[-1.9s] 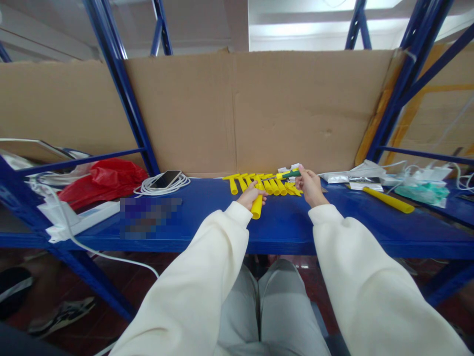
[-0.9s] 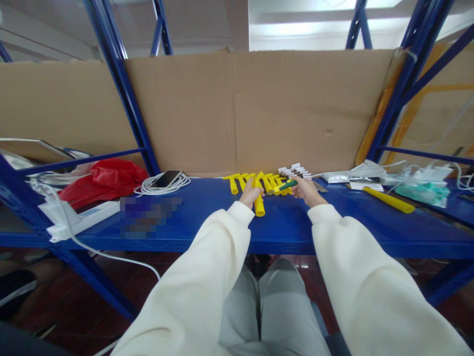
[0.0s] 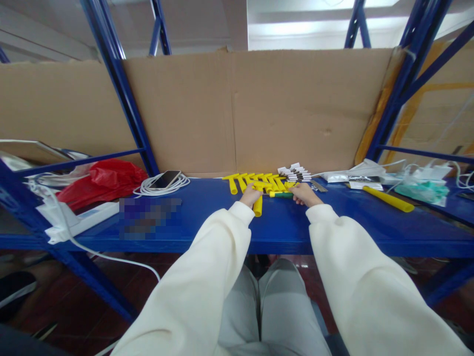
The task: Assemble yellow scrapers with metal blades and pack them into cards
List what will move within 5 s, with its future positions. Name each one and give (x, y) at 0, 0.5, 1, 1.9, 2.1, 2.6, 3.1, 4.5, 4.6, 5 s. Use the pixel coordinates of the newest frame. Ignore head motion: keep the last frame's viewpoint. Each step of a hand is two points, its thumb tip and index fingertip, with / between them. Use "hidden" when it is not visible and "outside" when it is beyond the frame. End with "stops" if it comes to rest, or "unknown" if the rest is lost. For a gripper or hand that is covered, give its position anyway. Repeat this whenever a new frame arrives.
yellow scraper: (258, 201) (259, 202) (259, 200) (259, 200) (259, 200) (259, 200) (259, 200) (259, 202) (259, 201) (255, 189)
black and white packaging card: hidden hidden hidden hidden hidden (303, 171) (305, 159) (283, 163) (281, 163) (279, 165)
left hand: (264, 192)/(255, 179) (260, 194)/(255, 180) (254, 188)/(252, 177) (253, 187)/(249, 177) (254, 186)/(250, 178) (252, 186)/(248, 177) (251, 186)/(248, 178) (259, 188)/(253, 186) (261, 189)/(255, 184) (255, 177)/(254, 179)
right hand: (286, 191)/(290, 193) (288, 189)/(291, 193) (298, 177)/(296, 174) (290, 169)/(299, 165) (293, 170)/(302, 166) (304, 171)/(305, 167) (307, 162)/(314, 156) (283, 176)/(290, 172) stops

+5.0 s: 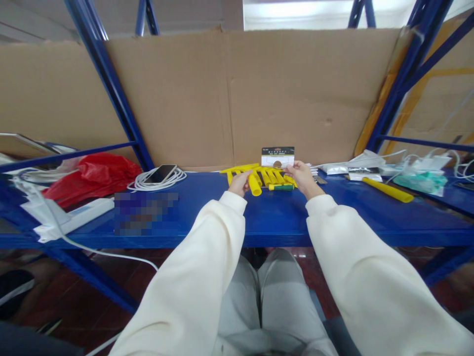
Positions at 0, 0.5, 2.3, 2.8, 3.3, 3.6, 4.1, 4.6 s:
yellow scraper: (253, 182) (244, 174) (274, 191) (274, 191) (275, 194) (279, 197) (277, 201) (276, 201)
black and white packaging card: (278, 157) (268, 165) (263, 168) (263, 166) (262, 169) (265, 173) (266, 177) (264, 178)
left hand: (253, 170)/(251, 171) (232, 167)/(233, 169) (249, 162)/(254, 167) (260, 166)/(256, 170) (259, 170)/(256, 172) (262, 172)/(259, 174) (261, 175)/(252, 166) (261, 174)/(249, 164)
right hand: (281, 164)/(289, 165) (274, 169)/(282, 168) (270, 175)/(279, 175) (269, 173)/(280, 174) (269, 172)/(280, 173) (271, 174)/(281, 169) (273, 177)/(277, 167) (268, 177)/(274, 172)

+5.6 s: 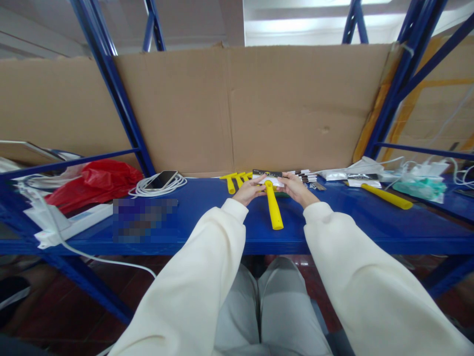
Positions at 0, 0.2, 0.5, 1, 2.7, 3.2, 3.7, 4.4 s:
yellow scraper: (273, 202) (273, 199) (272, 198) (275, 199) (378, 189) (378, 191) stops
black and white packaging card: (267, 178) (265, 176) (263, 176) (260, 176) (360, 179) stops
left hand: (267, 187)/(268, 173) (264, 185)/(263, 170) (263, 185)/(260, 171) (263, 190)/(258, 172) (263, 194)/(270, 176) (265, 194)/(271, 181) (259, 191)/(264, 186) (236, 189)/(230, 185)
right hand: (273, 178)/(278, 174) (274, 178)/(280, 173) (274, 174)/(280, 174) (264, 189)/(263, 182) (364, 185)/(358, 188) unknown

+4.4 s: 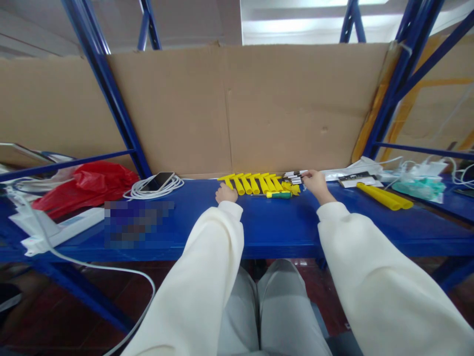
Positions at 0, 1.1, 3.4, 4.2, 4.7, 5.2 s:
yellow scraper body: (227, 183) (229, 163) (246, 191) (254, 189) stops
metal scraper blade: hidden hidden (317, 174) (262, 181) stops
left hand: (234, 190)/(228, 186) (239, 180)/(234, 174) (252, 191)/(252, 186) (252, 191)/(253, 184) stops

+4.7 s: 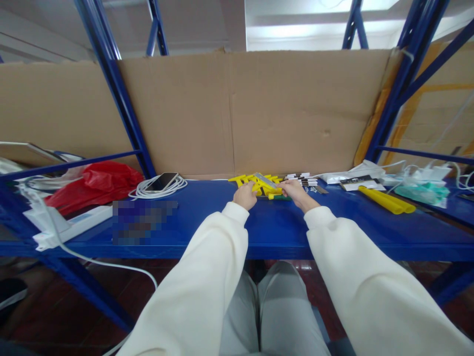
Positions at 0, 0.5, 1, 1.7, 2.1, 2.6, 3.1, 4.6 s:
yellow scraper body: (256, 189) (256, 188) (255, 188) (249, 195) (249, 195) (249, 195) (247, 193) (249, 198)
left hand: (254, 191)/(255, 183) (253, 191)/(255, 184) (254, 191)/(255, 183) (253, 192)/(265, 183) (254, 194)/(268, 185) (254, 196)/(269, 182) (254, 195)/(268, 184) (258, 197)/(268, 187)
right hand: (269, 183)/(279, 188) (269, 183)/(280, 187) (271, 186)/(277, 187) (270, 187)/(276, 186) (269, 189)/(273, 189) (269, 190)/(273, 191) (269, 188)/(274, 190) (300, 186)/(297, 187)

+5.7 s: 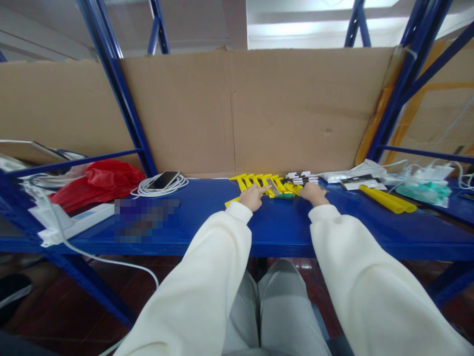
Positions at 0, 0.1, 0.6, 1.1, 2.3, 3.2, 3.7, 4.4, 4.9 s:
yellow clamp plate: (299, 190) (299, 190) (300, 174) (295, 184) (274, 191) (274, 191) (275, 193) stops
right hand: (297, 191)/(301, 188) (296, 190)/(302, 188) (300, 173)/(300, 173) (293, 180)/(295, 178) (268, 187)/(277, 191) (302, 184)/(298, 180) (308, 189)/(306, 188) (304, 194)/(304, 190) (312, 188)/(313, 186)

